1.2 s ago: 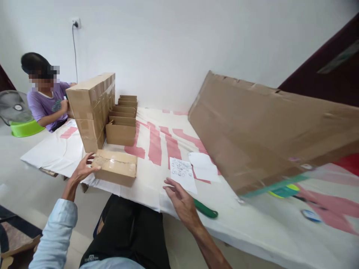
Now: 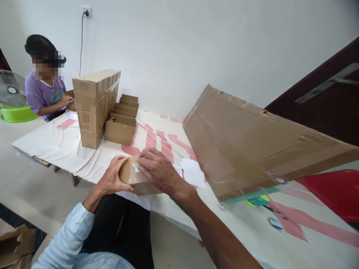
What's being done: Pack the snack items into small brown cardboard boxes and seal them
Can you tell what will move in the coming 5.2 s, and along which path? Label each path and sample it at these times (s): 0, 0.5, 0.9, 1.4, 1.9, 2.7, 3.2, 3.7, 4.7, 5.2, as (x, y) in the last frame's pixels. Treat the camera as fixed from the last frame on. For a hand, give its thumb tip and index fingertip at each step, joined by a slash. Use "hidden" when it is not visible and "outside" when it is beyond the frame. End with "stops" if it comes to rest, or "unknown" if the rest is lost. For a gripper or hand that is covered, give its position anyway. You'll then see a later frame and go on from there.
small taped brown cardboard box with white label: (137, 176) (138, 177) (136, 172) (123, 169) (125, 169) (131, 173) (133, 173) (131, 173) (134, 176) (135, 176)
thin red pen: hidden hidden (186, 156) (187, 168) (187, 169) (184, 174) hidden hidden hidden hidden
left hand: (133, 192)/(131, 159) (135, 192)/(134, 159) (125, 185)/(124, 157) (112, 175)/(111, 152) (115, 174)/(114, 151) (118, 188)/(117, 157) (121, 189)/(122, 158) (126, 189)/(125, 159) (129, 192)/(130, 163) (129, 193)/(130, 163)
right hand: (140, 165)/(136, 167) (138, 166)/(137, 172) (180, 156)/(179, 159) (181, 174)/(179, 175) (181, 175)/(179, 176) (179, 179)/(177, 180) (167, 161)/(163, 161) (136, 168)/(136, 172) (141, 171)/(138, 175) (142, 171)/(139, 175)

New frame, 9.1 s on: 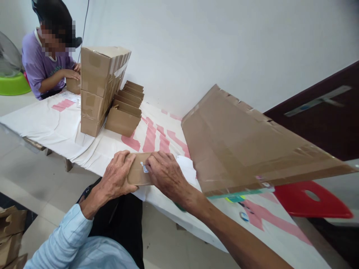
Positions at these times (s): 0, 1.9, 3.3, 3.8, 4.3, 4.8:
small taped brown cardboard box with white label: (140, 170) hidden (111, 161) (119, 162) (133, 166) (125, 167)
green utility knife: hidden (175, 196) (175, 196) (175, 196) (170, 195) (172, 178)
thin red pen: hidden (186, 164) (184, 167) (181, 176) hidden hidden
right hand: (149, 163)/(148, 169) (186, 170)/(185, 172) (177, 172)/(175, 174) (178, 176)/(174, 173) (171, 196)/(169, 193) (174, 180)/(169, 176)

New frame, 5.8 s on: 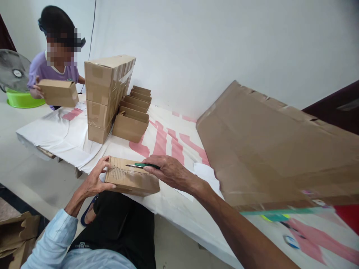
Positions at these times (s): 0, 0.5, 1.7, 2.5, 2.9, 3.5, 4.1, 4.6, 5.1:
small taped brown cardboard box with white label: (132, 177) (132, 177) (135, 175) (137, 177) (139, 179) (141, 178) (141, 178) (146, 174) (145, 178)
green utility knife: (145, 165) (145, 165) (185, 199) (184, 203) (161, 181) (190, 179) (151, 174) (185, 193) (204, 202)
left hand: (116, 186)/(113, 169) (116, 186)/(117, 164) (115, 184)/(118, 166) (112, 187)/(121, 167) (116, 189)/(126, 170) (116, 189)/(125, 170) (118, 190)/(129, 171) (119, 191)/(128, 152) (116, 189)/(124, 154)
right hand: (145, 166)/(141, 169) (144, 167)/(140, 169) (188, 200)/(184, 195) (185, 207)/(183, 202) (165, 184)/(157, 181) (187, 179)/(185, 181) (153, 175)/(157, 177) (185, 190)/(183, 189) (162, 195)/(157, 198)

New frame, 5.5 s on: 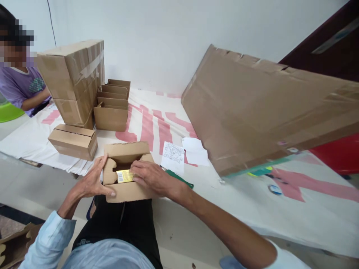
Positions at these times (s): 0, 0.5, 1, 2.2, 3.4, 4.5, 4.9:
small taped brown cardboard box with white label: (129, 174) (130, 172) (133, 180) (133, 180) (133, 180) (132, 162) (134, 186)
yellow snack box: (128, 176) (132, 153) (136, 142) (118, 127) (128, 87) (117, 124) (117, 133)
left hand: (115, 194)/(108, 151) (113, 183)/(107, 147) (123, 148)/(118, 133) (118, 139)/(115, 138) (121, 113)/(117, 93) (109, 130)/(113, 134) (111, 196)/(99, 155)
right hand: (135, 176)/(132, 176) (141, 153)/(133, 144) (150, 123)/(144, 117) (123, 121)/(119, 122) (141, 94)/(133, 83) (135, 144)/(137, 144) (131, 161)/(129, 156)

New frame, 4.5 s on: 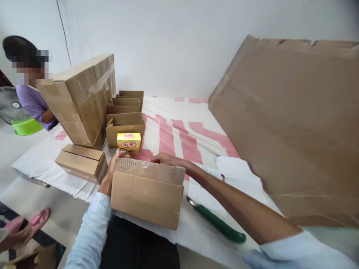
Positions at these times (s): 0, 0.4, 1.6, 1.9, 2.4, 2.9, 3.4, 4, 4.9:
small taped brown cardboard box with white label: (148, 193) (150, 242) hidden hidden hidden outside outside outside hidden
small plain brown cardboard box: (81, 163) (81, 163) (81, 163) (81, 163) (81, 163) (81, 163) (82, 169) (113, 185) (115, 187)
yellow snack box: (128, 143) (129, 153) (129, 153) (129, 153) (129, 153) (129, 153) (129, 153) (129, 153) (126, 139)
left hand: (119, 151)/(125, 152) (118, 254)/(106, 186) unknown
right hand: (151, 169)/(153, 168) (145, 207)/(143, 195) (121, 220)/(124, 209) (124, 223)/(128, 211) (123, 220)/(129, 209) (117, 207)/(119, 198) (110, 201)/(112, 179) (137, 216)/(138, 201) (144, 184)/(141, 185)

